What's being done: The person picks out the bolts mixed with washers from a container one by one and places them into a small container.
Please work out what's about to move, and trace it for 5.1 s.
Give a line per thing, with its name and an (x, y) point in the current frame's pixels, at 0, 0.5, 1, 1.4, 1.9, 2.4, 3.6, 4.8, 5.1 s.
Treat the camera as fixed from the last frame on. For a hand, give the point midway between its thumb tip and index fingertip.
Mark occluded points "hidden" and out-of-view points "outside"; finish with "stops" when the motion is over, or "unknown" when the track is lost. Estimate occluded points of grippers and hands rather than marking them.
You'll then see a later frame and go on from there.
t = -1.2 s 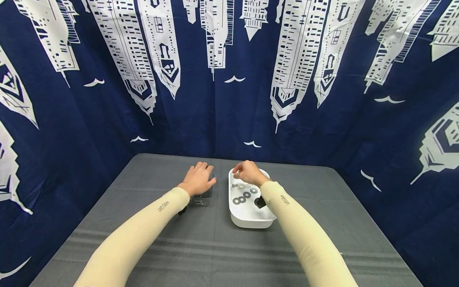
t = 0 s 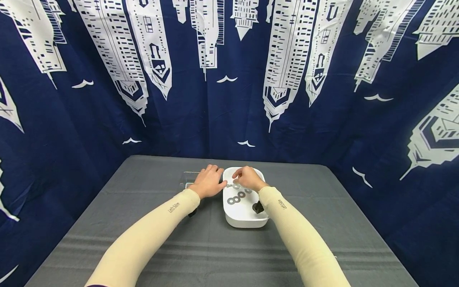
small silver bolt: (229, 186) (229, 186) (229, 186) hidden hidden hidden (232, 184) (234, 176) (231, 174)

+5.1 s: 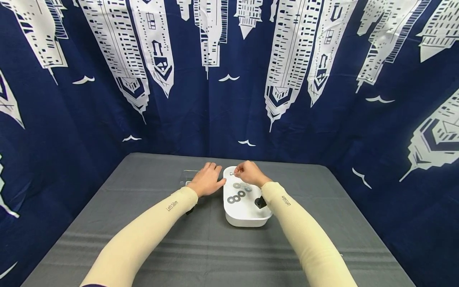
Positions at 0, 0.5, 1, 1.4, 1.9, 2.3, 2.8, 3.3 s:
small silver bolt: (232, 173) (226, 171) (220, 170) (214, 170) (206, 171) (203, 172) (200, 174) (198, 172)
left hand: (228, 173) (221, 171) (213, 170) (206, 170) (200, 171) (196, 173) (191, 175) (190, 176)
right hand: (241, 175) (234, 172) (228, 171) (222, 171) (215, 172) (210, 173) (208, 174) (206, 174)

